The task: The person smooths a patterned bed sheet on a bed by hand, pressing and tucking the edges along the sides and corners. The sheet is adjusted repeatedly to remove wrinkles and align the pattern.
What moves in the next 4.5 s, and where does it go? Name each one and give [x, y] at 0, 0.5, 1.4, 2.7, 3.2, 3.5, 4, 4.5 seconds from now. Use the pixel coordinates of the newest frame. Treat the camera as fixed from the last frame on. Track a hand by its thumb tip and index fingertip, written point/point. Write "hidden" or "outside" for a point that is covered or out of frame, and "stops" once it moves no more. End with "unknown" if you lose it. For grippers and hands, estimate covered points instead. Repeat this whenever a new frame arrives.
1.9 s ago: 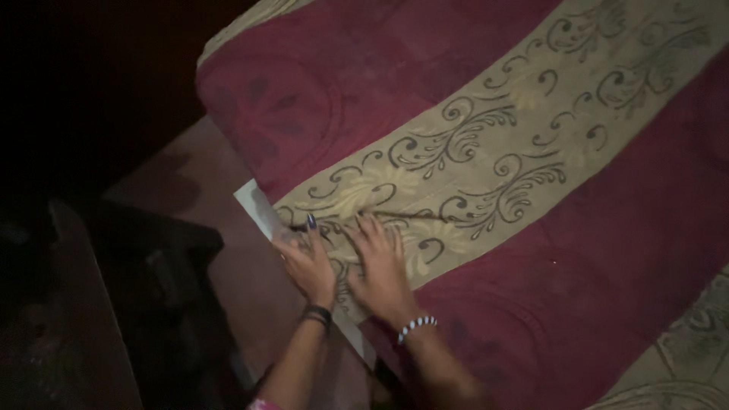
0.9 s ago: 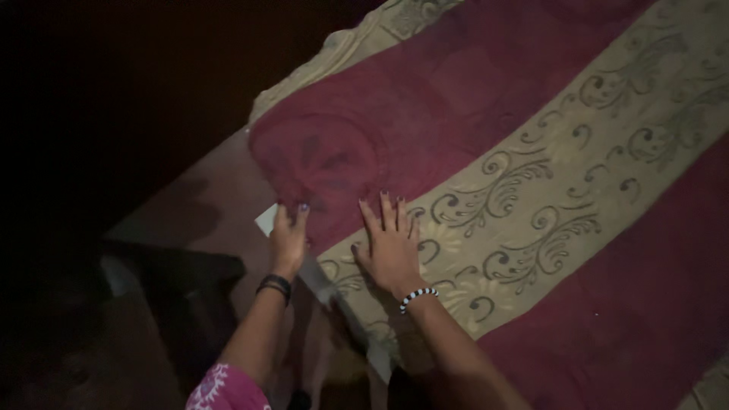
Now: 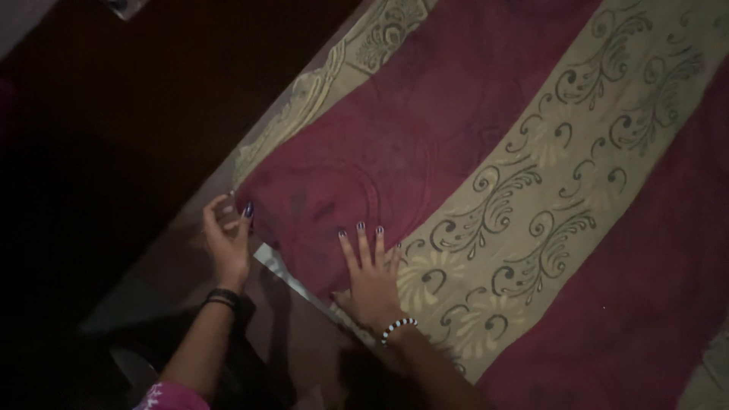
maroon and beige patterned bed sheet: [524, 199] [542, 144] [490, 91] [497, 73] [506, 92] [496, 94] [500, 100] [494, 96]
left hand: [248, 215]/[226, 202] [246, 205]/[237, 201] [246, 186]/[238, 178] [294, 193]/[247, 151] [301, 201]/[244, 142] [299, 199]/[245, 149] [267, 168]/[248, 152] [263, 183]/[254, 161]
right hand: [331, 297]/[344, 233] [357, 249]/[324, 211] [308, 94]/[306, 63] [303, 159]/[265, 122] [304, 166]/[260, 127] [294, 157]/[267, 133] [298, 156]/[278, 133] [298, 158]/[281, 122]

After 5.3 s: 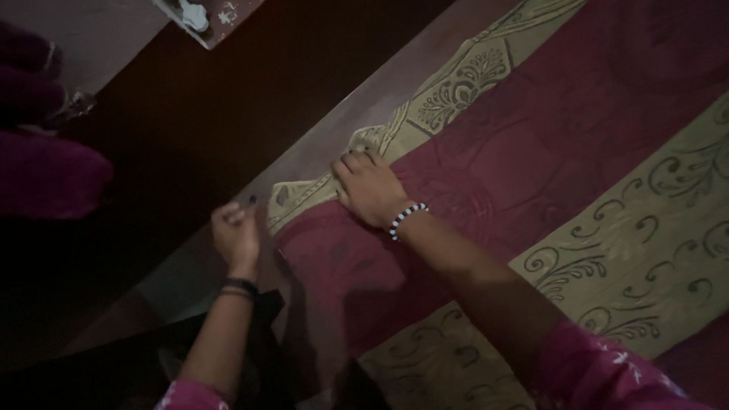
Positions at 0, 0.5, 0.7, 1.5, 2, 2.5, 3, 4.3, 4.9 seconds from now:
maroon and beige patterned bed sheet: [558, 199] [555, 197] [556, 198] [550, 193] [542, 205] [576, 241] [575, 242] [652, 199] [643, 151]
left hand: [253, 206]/[239, 208] [263, 234]/[284, 233] [260, 219]/[299, 213] [276, 210]/[307, 209] [273, 217]/[273, 224] [337, 179]/[311, 155] [340, 179]/[327, 183] [415, 95]/[396, 104] [403, 95]/[396, 101]
right hand: [340, 190]/[334, 162] [336, 196]/[337, 161] [326, 189]/[336, 167] [323, 185]/[346, 176] [375, 189]/[389, 152] [404, 229]/[404, 189] [411, 244]/[429, 207] [472, 165]/[491, 109] [501, 54]/[510, 11]

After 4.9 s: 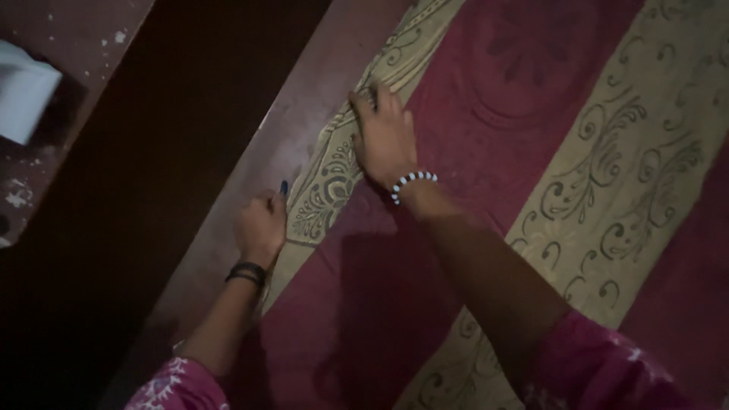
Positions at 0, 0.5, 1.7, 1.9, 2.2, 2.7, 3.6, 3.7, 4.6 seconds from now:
maroon and beige patterned bed sheet: [524, 205] [530, 182] [511, 175] [497, 176] [505, 183] [488, 202] [487, 232] [486, 233] [469, 264]
left hand: [279, 194]/[276, 195] [319, 160]/[308, 164] [307, 238]/[285, 236] [300, 233]/[284, 228] [298, 231]/[288, 225] [259, 306]/[244, 288] [243, 283]/[251, 281] [242, 288]/[240, 280] [241, 360]/[202, 355]
right hand: [361, 137]/[354, 94] [336, 128]/[333, 115] [325, 184]/[317, 177] [329, 205]/[325, 180] [320, 213]/[294, 183] [261, 280]/[264, 263] [249, 286]/[243, 256] [262, 308]/[246, 279] [218, 338]/[239, 311]

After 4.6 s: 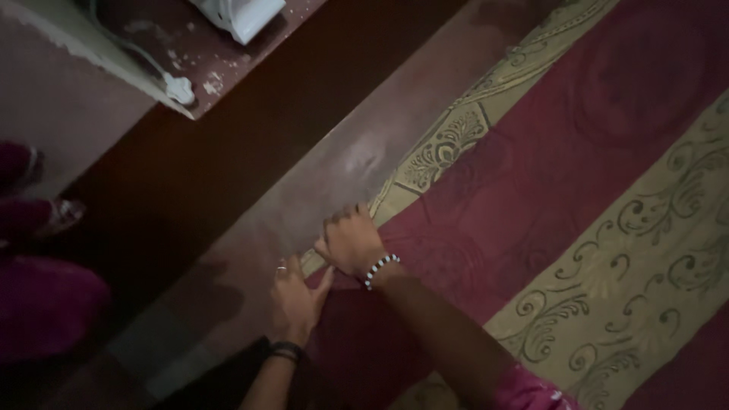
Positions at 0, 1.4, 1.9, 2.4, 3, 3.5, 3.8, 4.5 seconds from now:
maroon and beige patterned bed sheet: [558, 228] [632, 277] [606, 285] [630, 292] [639, 290] [617, 252] [603, 230] [614, 186]
left hand: [332, 266]/[298, 255] [394, 275]/[341, 245] [391, 348]/[354, 298] [391, 341]/[356, 289] [407, 306]/[383, 253] [406, 240]/[378, 194] [406, 240]/[376, 188] [440, 187]/[433, 150]
right hand: [319, 242]/[335, 230] [412, 278]/[409, 235] [384, 362]/[371, 299] [414, 364]/[406, 305] [417, 372]/[428, 309] [435, 257]/[441, 214] [425, 214]/[432, 175] [449, 161]/[455, 126]

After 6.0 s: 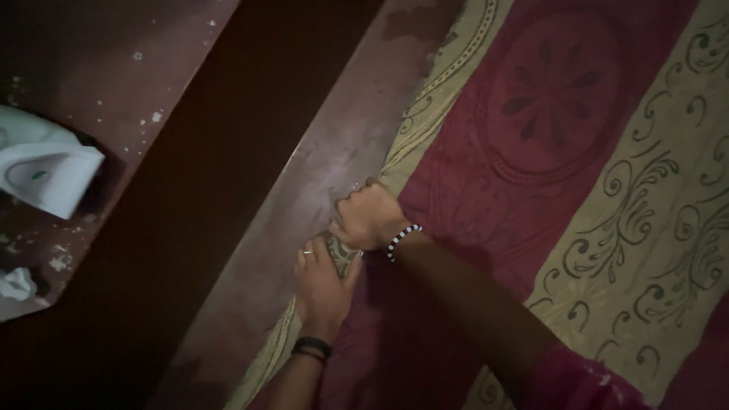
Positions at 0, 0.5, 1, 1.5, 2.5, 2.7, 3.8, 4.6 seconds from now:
maroon and beige patterned bed sheet: [547, 216] [548, 228] [535, 231] [549, 222] [530, 230] [521, 233] [574, 332] [516, 347]
left hand: [359, 257]/[326, 236] [353, 248]/[332, 236] [392, 185]/[367, 183] [371, 174]/[359, 168] [390, 199]/[369, 178] [388, 195]/[370, 181] [337, 369]/[337, 306] outside
right hand: [335, 225]/[356, 217] [345, 228]/[344, 209] [407, 130]/[397, 97] [394, 132]/[388, 115] [373, 164]/[399, 162] [372, 158]/[389, 158] [336, 355]/[349, 309] outside

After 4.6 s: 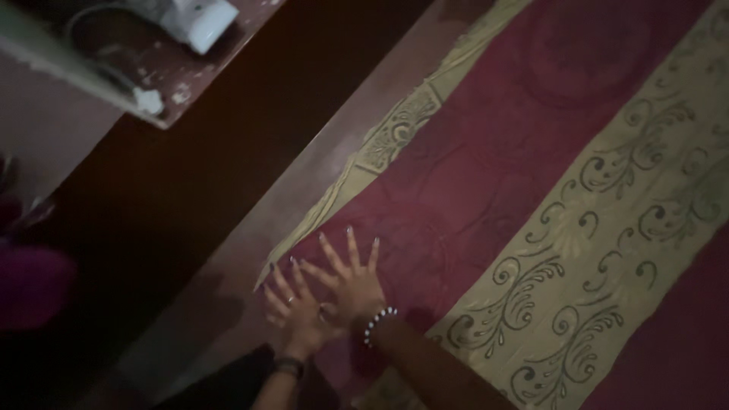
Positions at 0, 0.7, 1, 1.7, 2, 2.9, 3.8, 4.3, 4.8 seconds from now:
maroon and beige patterned bed sheet: [535, 216] [548, 235] [550, 250] [664, 317] [699, 337] outside outside outside outside
left hand: [350, 332]/[292, 268] [347, 327]/[331, 268] [363, 334]/[347, 269] [417, 318]/[372, 265] outside/[618, 408] outside outside outside outside
right hand: [322, 312]/[304, 261] [344, 330]/[345, 282] [351, 334]/[351, 287] [513, 399]/[528, 358] outside outside outside outside outside

